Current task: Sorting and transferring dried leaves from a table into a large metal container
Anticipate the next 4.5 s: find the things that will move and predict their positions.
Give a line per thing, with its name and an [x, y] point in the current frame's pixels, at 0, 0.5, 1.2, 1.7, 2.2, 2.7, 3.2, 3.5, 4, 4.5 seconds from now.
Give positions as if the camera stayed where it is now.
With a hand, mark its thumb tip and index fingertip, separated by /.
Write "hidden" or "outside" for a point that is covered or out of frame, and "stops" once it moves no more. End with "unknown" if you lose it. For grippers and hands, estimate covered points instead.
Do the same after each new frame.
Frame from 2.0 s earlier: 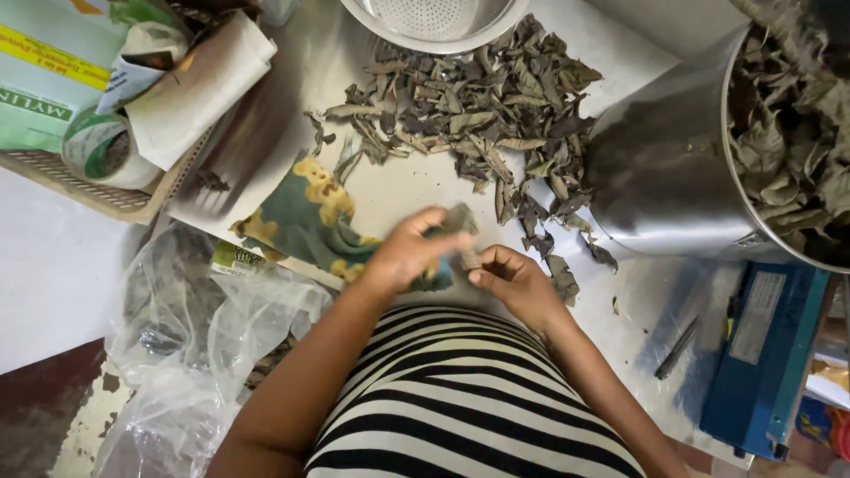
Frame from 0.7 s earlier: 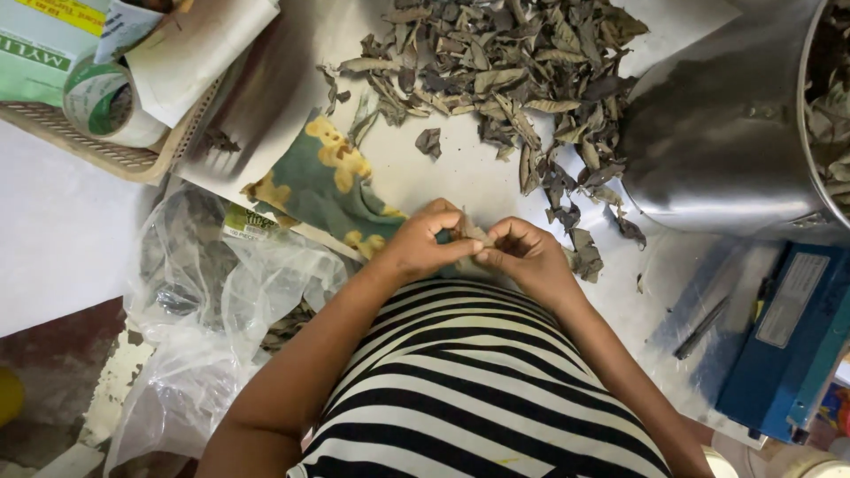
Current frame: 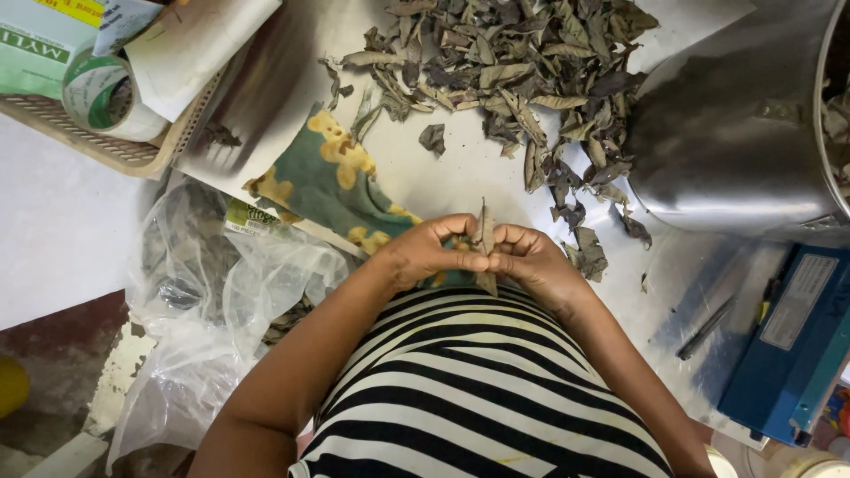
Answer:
long dried brown leaf: [486, 244] [483, 231] [480, 244] [471, 224] [477, 216] [473, 221] [479, 232] [488, 225] [477, 227] [479, 228]
left hand: [492, 264]/[483, 244] [486, 253]/[471, 233] [479, 254]/[470, 234] [449, 214]/[464, 209] [451, 213]/[457, 217] [446, 234]/[464, 213] [476, 225]/[494, 217] [473, 241]/[479, 245] [458, 210]/[465, 212] [471, 203]/[487, 194]
right hand: [478, 260]/[486, 246] [484, 248]/[495, 239] [492, 246]/[488, 241] [490, 223]/[482, 227] [481, 236]/[479, 206] [478, 242]/[474, 208] [477, 244]/[481, 209] [482, 250]/[476, 202] [479, 253]/[471, 207] [489, 245]/[471, 224]

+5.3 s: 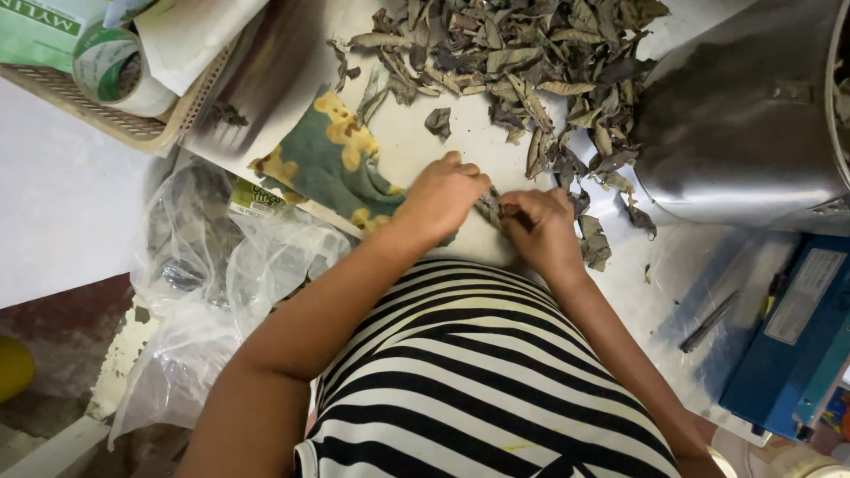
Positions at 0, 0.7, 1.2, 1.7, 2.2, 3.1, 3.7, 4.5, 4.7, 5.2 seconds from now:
green cloth with yellow bear print: [337, 167] [338, 167] [340, 169] [338, 168] [340, 169] [336, 168] [335, 169] [339, 169] [343, 171] [354, 172]
long dried brown leaf: [493, 210] [496, 194] [490, 208] [494, 208] [499, 198] [485, 220] [485, 186] [481, 214] [483, 216] [509, 237]
left hand: [481, 191]/[479, 195] [470, 189]/[472, 195] [479, 201]/[480, 194] [483, 211]/[493, 209] [491, 229]/[496, 227] [419, 211]/[425, 199] [434, 185]/[438, 168] [477, 204]/[475, 187] [485, 206]/[482, 190] [510, 229]/[512, 212]
right hand: [502, 225]/[499, 203] [521, 201]/[513, 203] [488, 222]/[492, 198] [490, 226]/[487, 191] [497, 219]/[491, 187] [492, 232]/[490, 197] [501, 210]/[504, 207] [479, 208]/[479, 184] [483, 208]/[478, 191] [491, 196]/[480, 191]

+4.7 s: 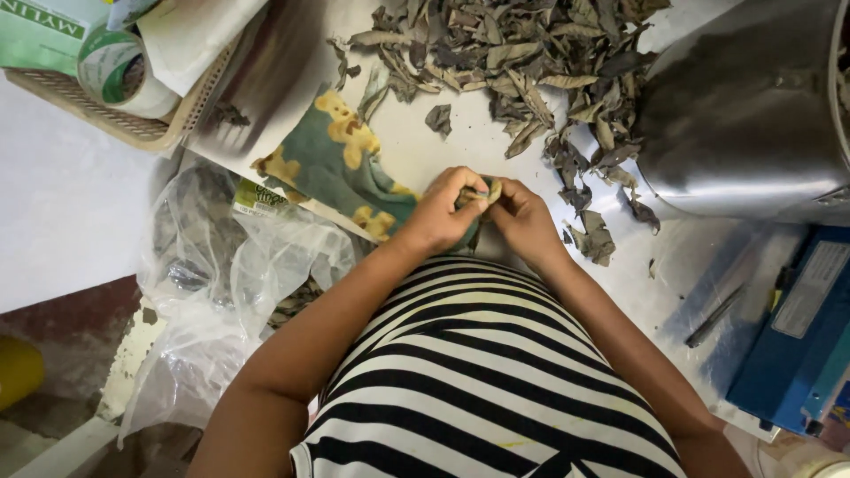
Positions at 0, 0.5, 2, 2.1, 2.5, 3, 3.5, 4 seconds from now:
long dried brown leaf: [485, 212] [511, 234] hidden hidden hidden hidden hidden hidden
narrow dried gray-green leaf: [375, 100] [375, 100] hidden hidden [362, 102] [457, 161] [490, 205] hidden
left hand: [487, 203]/[483, 187] [512, 225]/[514, 208] [439, 221]/[427, 190] [441, 221]/[430, 192] [441, 224]/[426, 190] [429, 206]/[415, 186] [485, 206]/[489, 196] [472, 220]/[464, 220]

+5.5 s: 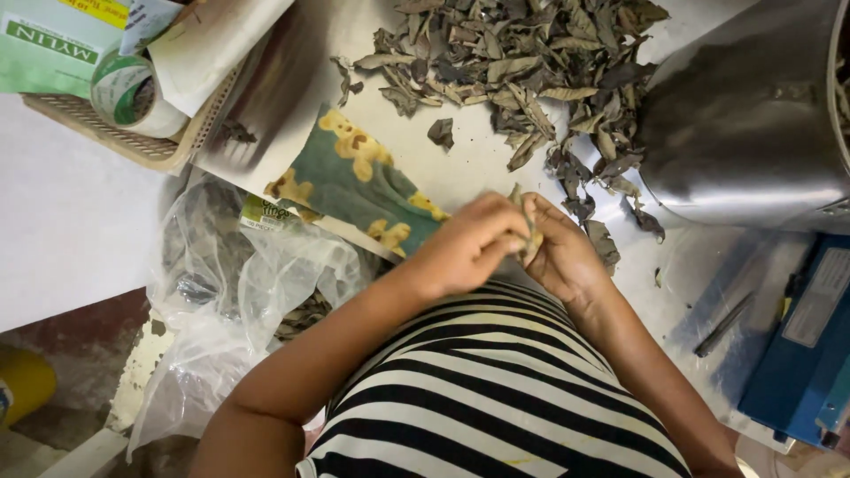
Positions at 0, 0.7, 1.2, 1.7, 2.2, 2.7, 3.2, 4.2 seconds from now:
dark curled dried leaf: hidden hidden hidden hidden [585, 132] [602, 125] [485, 216] [479, 230]
left hand: [514, 237]/[523, 229] [446, 237]/[447, 230] [445, 230]/[440, 221] [444, 230]/[441, 219] [442, 229]/[440, 219] [445, 228]/[440, 219] [459, 221]/[458, 208] [468, 221]/[474, 220]

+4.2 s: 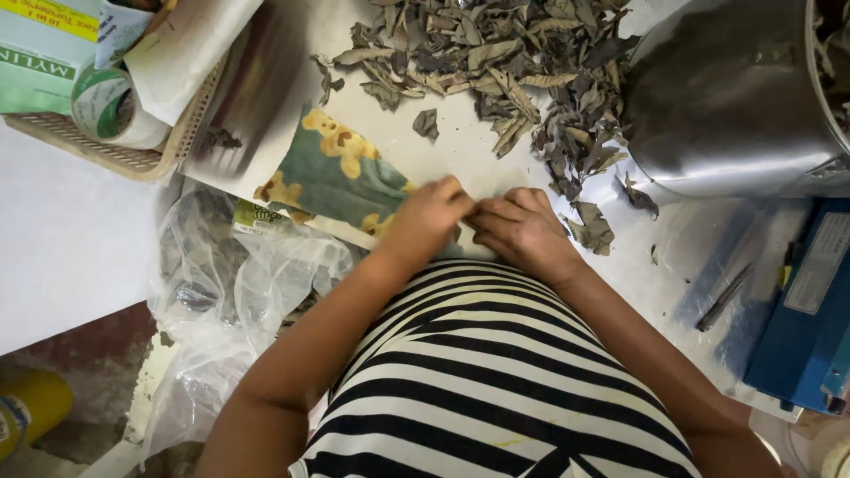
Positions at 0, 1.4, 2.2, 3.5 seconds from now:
dark curled dried leaf: [471, 216] [424, 172] [463, 198] [469, 196]
left hand: [460, 208]/[466, 207] [416, 199]/[417, 192] [447, 189]/[446, 173] [429, 177]/[436, 165]
right hand: [472, 236]/[478, 224] [436, 177]/[425, 165] [467, 187]/[463, 181] [489, 199]/[473, 184]

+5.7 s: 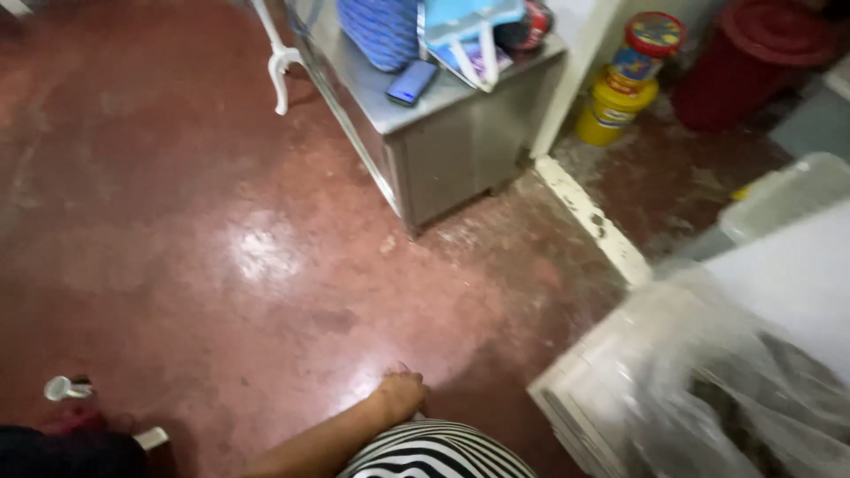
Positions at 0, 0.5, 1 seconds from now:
left hand: [416, 395]/[419, 392] [369, 383]/[369, 379] [398, 306]/[400, 309]

